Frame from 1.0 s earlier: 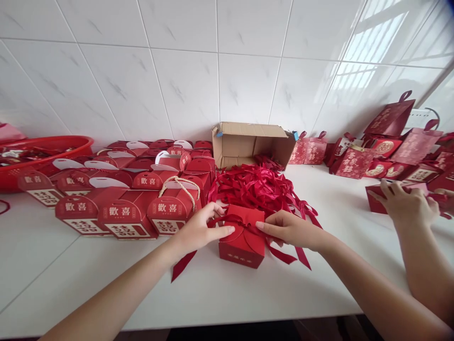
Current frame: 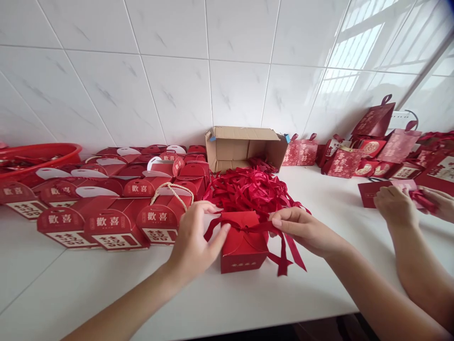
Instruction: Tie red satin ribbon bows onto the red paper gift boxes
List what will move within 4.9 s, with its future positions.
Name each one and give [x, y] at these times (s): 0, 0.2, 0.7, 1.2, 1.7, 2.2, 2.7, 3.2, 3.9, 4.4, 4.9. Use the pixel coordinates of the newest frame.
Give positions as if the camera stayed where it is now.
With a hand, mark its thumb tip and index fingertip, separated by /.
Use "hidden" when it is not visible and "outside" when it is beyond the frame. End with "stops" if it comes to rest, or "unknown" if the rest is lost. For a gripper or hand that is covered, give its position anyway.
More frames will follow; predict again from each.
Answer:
red paper gift box: [243, 243] [250, 245] [245, 248] [243, 247] [243, 253] [242, 250] [239, 252] [238, 254] [240, 260] [240, 261] [239, 266]
red satin ribbon: [248, 227] [260, 224] [251, 220] [234, 225] [241, 226] [246, 224] [238, 223] [240, 222] [239, 225] [243, 229] [243, 232]
left hand: [226, 225]/[218, 215] [251, 230]/[247, 217] [243, 218]/[240, 199] [228, 225]/[223, 231] [244, 216]/[233, 237] [245, 221]/[241, 220] [236, 229]/[233, 232] [235, 225]/[234, 223] [240, 227]/[236, 224] [241, 236]/[234, 220] [239, 239]/[235, 225]
right hand: [272, 220]/[278, 236] [270, 216]/[272, 231] [251, 225]/[246, 228] [247, 221]/[243, 232] [243, 227]/[239, 227] [244, 221]/[255, 239] [245, 226]/[242, 223] [242, 229]/[240, 233] [243, 230]/[241, 240] [247, 233]/[248, 242] [246, 236]/[247, 249]

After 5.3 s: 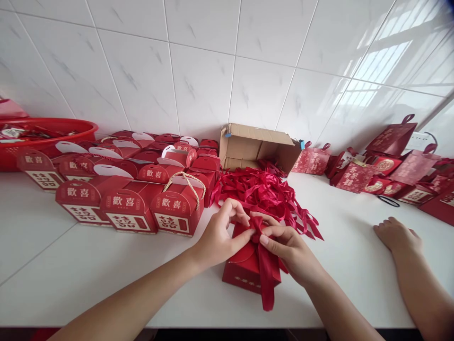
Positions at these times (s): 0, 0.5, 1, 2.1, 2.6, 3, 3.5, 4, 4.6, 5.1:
red paper gift box: [250, 265] [249, 278] [250, 287] [250, 285] [251, 286] [249, 285] [251, 282] [251, 279] [248, 273] [249, 273]
red satin ribbon: [257, 233] [258, 249] [259, 256] [250, 263] [251, 263] [253, 262] [253, 258] [248, 254] [247, 242] [240, 251]
left hand: [250, 231]/[246, 221] [253, 245]/[257, 249] [244, 257]/[250, 263] [247, 263]/[247, 262] [254, 266]/[256, 272] [247, 257]/[255, 253] [243, 251]/[253, 258] [242, 243]/[252, 255] [235, 233]/[247, 232] [242, 226]/[256, 231]
right hand: [260, 237]/[257, 246] [270, 245]/[255, 247] [267, 269]/[255, 238] [263, 262]/[253, 260] [262, 260]/[253, 260] [264, 259]/[255, 261] [270, 256]/[261, 256] [274, 259]/[251, 257] [274, 249]/[254, 240] [271, 262]/[235, 259]

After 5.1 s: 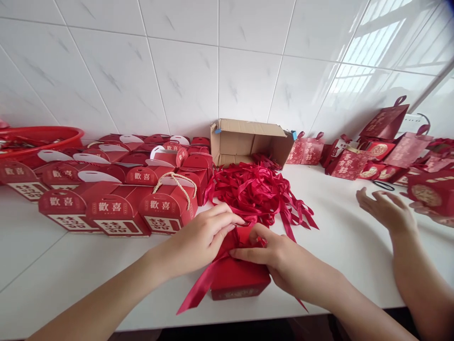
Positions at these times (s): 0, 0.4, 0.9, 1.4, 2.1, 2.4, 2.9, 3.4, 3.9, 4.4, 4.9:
red paper gift box: [240, 270] [242, 271] [242, 281] [241, 281] stops
red satin ribbon: [231, 248] [232, 247] [236, 257] [237, 266] [248, 259] [251, 257] [250, 254] [250, 257] stops
left hand: [231, 223]/[246, 227] [234, 223]/[242, 234] [223, 251]/[229, 253] [241, 255]/[230, 254] [248, 252]/[231, 252] [249, 257]/[226, 252] [246, 245]/[224, 255] [251, 257]/[221, 256] [246, 253]/[228, 259] [247, 264]/[230, 264] [248, 259]/[240, 255]
right hand: [263, 256]/[226, 257] [262, 255]/[231, 260] [261, 264]/[233, 278] [268, 256]/[239, 263] [268, 254]/[259, 248] [270, 247]/[260, 253] [271, 247]/[261, 259] [271, 249]/[263, 262] [274, 247]/[270, 262] [275, 250]/[271, 263] [270, 250]/[264, 240]

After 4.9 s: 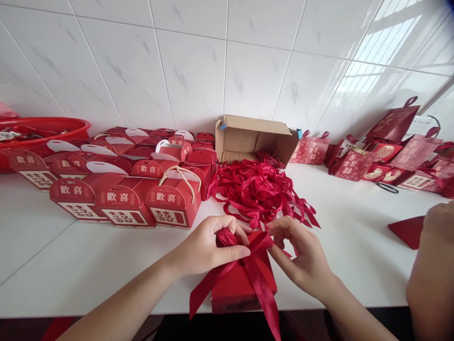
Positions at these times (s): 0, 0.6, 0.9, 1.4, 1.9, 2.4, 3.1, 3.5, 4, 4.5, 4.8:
red satin ribbon: [251, 250] [253, 253] [253, 253] [256, 252] [255, 253] [254, 250] [256, 253] [256, 256] [246, 258] stops
left hand: [251, 252]/[243, 247] [252, 255]/[240, 249] [252, 255]/[225, 247] [255, 257]/[239, 254] [254, 256]/[243, 253] [254, 254]/[236, 252] [254, 257]/[241, 255] [252, 260]/[234, 255] [221, 237]/[220, 214] [179, 251]/[173, 247] [179, 255]/[175, 251]
right hand: [273, 245]/[268, 234] [259, 244]/[258, 229] [267, 259]/[261, 234] [262, 218]/[273, 232] [262, 245]/[260, 239] [268, 234]/[271, 234] [258, 237]/[264, 237] [251, 231]/[266, 237] [278, 232]/[279, 235] [250, 255]/[249, 259] [250, 252]/[249, 260]

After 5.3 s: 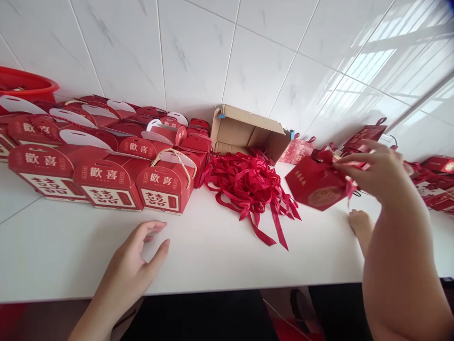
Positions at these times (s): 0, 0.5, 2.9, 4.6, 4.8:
red satin ribbon: [331, 160] [336, 175] stops
bunch of red satin ribbons: hidden hidden [228, 127] [298, 168] [260, 157]
left hand: [168, 239]/[162, 229] [166, 243]/[163, 233] [235, 112]/[237, 113] [235, 138]/[238, 135] [239, 137]/[244, 129]
right hand: [335, 160]/[339, 162] [316, 164]/[319, 150] [262, 160]/[264, 166] [306, 131]/[307, 138] [270, 144]/[271, 146]

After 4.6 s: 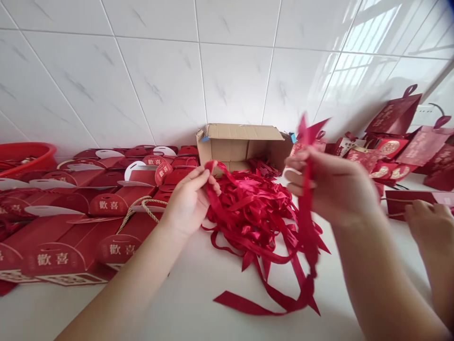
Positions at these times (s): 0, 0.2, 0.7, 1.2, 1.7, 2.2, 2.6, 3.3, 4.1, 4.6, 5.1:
bunch of red satin ribbons: [305, 208] [248, 193] [261, 182] [265, 195] [237, 196] [238, 194] [237, 195] [240, 192] [246, 191] [246, 189] [242, 197]
left hand: [212, 173]/[214, 169] [214, 173]/[218, 161] [240, 205]/[238, 208] unknown
right hand: [303, 150]/[308, 161] [259, 170]/[260, 175] [276, 162]/[280, 161] [270, 168]/[271, 169] [243, 192]/[239, 207] [239, 192]/[240, 211] [234, 195]/[236, 209] [242, 190]/[243, 216] [252, 182]/[266, 209] [246, 189]/[259, 211] [239, 199]/[251, 216]

